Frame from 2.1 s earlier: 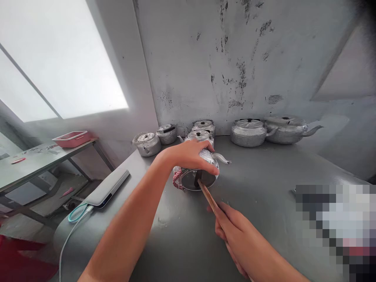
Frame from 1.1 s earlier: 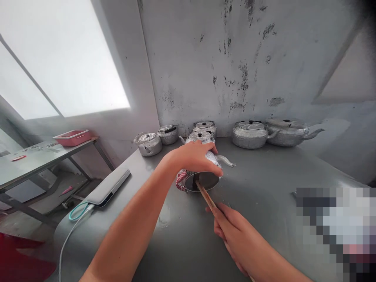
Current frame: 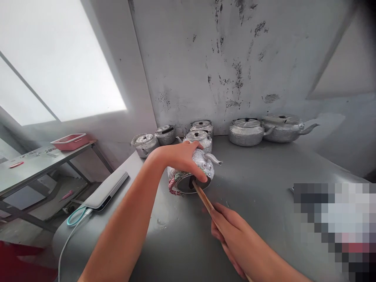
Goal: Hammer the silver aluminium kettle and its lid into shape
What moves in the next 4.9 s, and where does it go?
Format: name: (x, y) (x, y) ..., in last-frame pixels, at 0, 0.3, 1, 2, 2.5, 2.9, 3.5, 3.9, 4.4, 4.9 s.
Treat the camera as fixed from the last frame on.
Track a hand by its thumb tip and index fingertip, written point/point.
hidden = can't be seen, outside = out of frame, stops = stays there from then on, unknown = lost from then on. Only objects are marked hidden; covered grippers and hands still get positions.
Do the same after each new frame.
aluminium kettle with cord-wrapped handle: (193, 172) (193, 173) (195, 173) (196, 174) (195, 175) (197, 175) (196, 176) (196, 176) (199, 176) (201, 175)
hammer with wooden handle: (216, 219) (214, 221) (214, 220) (222, 214) (216, 220) (215, 220) (218, 216) (216, 219) (223, 216) (223, 222)
left hand: (209, 183)/(203, 148) (207, 183)/(203, 149) (215, 182)/(207, 150) (219, 178)/(209, 151) (219, 180)/(209, 152) (220, 181)/(208, 154) (221, 180)/(209, 155) (221, 181)/(210, 155) (226, 186)/(214, 163) (227, 189)/(218, 164)
right hand: (212, 208)/(208, 224) (208, 207)/(206, 222) (210, 206)/(210, 224) (216, 202)/(215, 220) (212, 210)/(212, 230) (212, 209)/(210, 229) (214, 207)/(215, 229) (212, 210)/(214, 231) (216, 200)/(221, 225) (219, 211)/(218, 231)

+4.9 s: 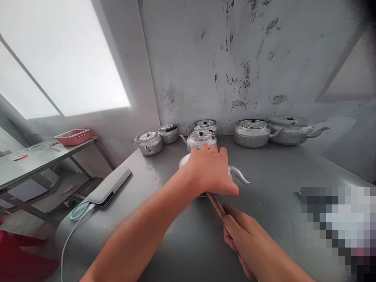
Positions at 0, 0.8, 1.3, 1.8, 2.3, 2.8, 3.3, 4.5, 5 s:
aluminium kettle with cord-wrapped handle: (206, 175) (198, 171) (193, 174) (198, 186) (200, 184) (200, 177) (201, 173) (193, 174) (192, 175)
hammer with wooden handle: (229, 223) (231, 212) (239, 205) (246, 209) stops
left hand: (234, 191)/(224, 164) (222, 170)/(214, 148) (196, 147)/(198, 153) (203, 145)/(198, 148) (207, 183)/(198, 178) (200, 177)/(196, 170) (193, 174)/(194, 169) (187, 153)/(193, 144) (187, 147)/(193, 143)
right hand: (224, 212)/(223, 233) (223, 200)/(230, 223) (224, 192)/(232, 209) (224, 196)/(228, 196) (229, 193)/(232, 192) stops

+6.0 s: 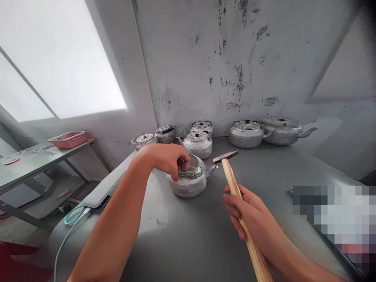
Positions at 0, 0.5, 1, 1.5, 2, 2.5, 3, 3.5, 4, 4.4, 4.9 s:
aluminium kettle with cord-wrapped handle: (189, 177) (180, 170) (183, 178) (189, 180) (192, 182) (195, 185) (197, 185) (192, 187) stops
hammer with wooden handle: (241, 210) (241, 210) (240, 210) (241, 211) (241, 211) (261, 172) (268, 186) (259, 190) (254, 191) (256, 193) (256, 194)
left hand: (177, 180)/(180, 174) (171, 164)/(160, 165) (173, 168)/(171, 163) (193, 168)/(189, 149) (199, 187)/(197, 148) (218, 170)/(195, 182) (208, 185)/(194, 183) (210, 188)/(194, 181) (214, 180)/(197, 177) stops
right hand: (223, 194)/(226, 194) (222, 194)/(225, 194) (221, 195)/(224, 194) (222, 195)/(224, 194) (224, 191)/(226, 196) (250, 160)/(239, 156) (251, 166)/(271, 193) (239, 179)/(261, 201) (237, 180)/(259, 203) (235, 179)/(256, 202) (234, 181)/(256, 205)

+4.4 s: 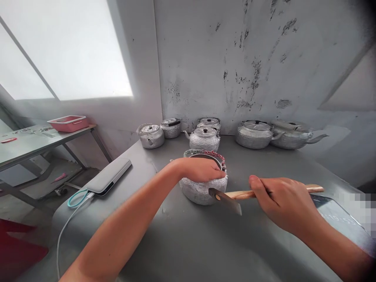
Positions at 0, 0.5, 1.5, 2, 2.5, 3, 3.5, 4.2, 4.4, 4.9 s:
aluminium kettle with cord-wrapped handle: (203, 182) (203, 181) (203, 179) (207, 178) (224, 160) (218, 163) (208, 166) (222, 159) (230, 154) (225, 163)
hammer with wooden handle: (269, 193) (270, 194) (291, 179) (295, 188) (297, 184) (296, 184) (275, 205) (281, 209) stops
left hand: (226, 175)/(210, 175) (226, 175)/(210, 175) (196, 160)/(200, 151) (196, 161)/(200, 155) (205, 155)/(207, 157) (194, 158)/(195, 160) (188, 159)/(188, 165) (199, 154)/(197, 162) (200, 132)/(201, 151) (214, 151)/(209, 157)
right hand: (248, 177)/(267, 201) (247, 180)/(269, 204) (305, 155)/(288, 190) (256, 173)/(248, 169) (262, 163)/(256, 156) (265, 160)/(256, 159) (243, 171)/(248, 187) (248, 167)/(271, 191) (250, 166)/(270, 187) (250, 170)/(269, 188)

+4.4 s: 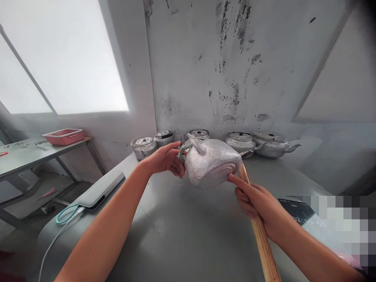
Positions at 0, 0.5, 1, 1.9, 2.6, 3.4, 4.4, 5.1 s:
aluminium kettle with cord-wrapped handle: (211, 164) (207, 172) (203, 174) (202, 176) (201, 189) (200, 193) (191, 169) (186, 182)
hammer with wooden handle: (255, 214) (255, 214) (254, 215) (256, 215) (255, 222) (257, 217) (237, 220) (243, 206)
left hand: (184, 145)/(186, 162) (195, 162)/(193, 167) (192, 159)/(178, 172) (177, 170)/(187, 170) (196, 157)/(197, 152) (192, 182)/(204, 165) (193, 154)/(191, 148) (184, 161)/(183, 167)
right hand: (229, 174)/(246, 194) (230, 178)/(246, 194) (229, 177)/(229, 185) (227, 176)/(249, 195) (226, 179)/(241, 198) (229, 181)/(226, 188) (212, 207)/(214, 214) (229, 186)/(217, 186)

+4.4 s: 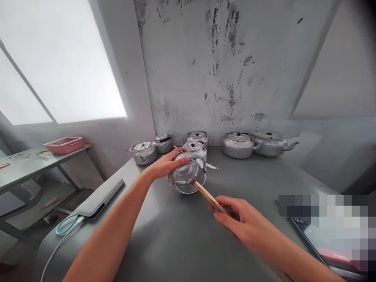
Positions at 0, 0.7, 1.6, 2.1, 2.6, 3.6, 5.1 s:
aluminium kettle with cord-wrapped handle: (189, 173) (185, 186) (195, 166) (197, 168) (202, 172) (198, 170) (200, 177)
hammer with wooden handle: (236, 224) (241, 209) hidden hidden (219, 224) (216, 219) hidden
left hand: (189, 158)/(188, 151) (182, 164)/(181, 171) (197, 165)/(192, 149) (200, 166)/(201, 153) (203, 180)/(205, 152) (207, 176)/(207, 153) (203, 193)/(187, 175)
right hand: (211, 211)/(213, 219) (226, 189)/(215, 190) unknown

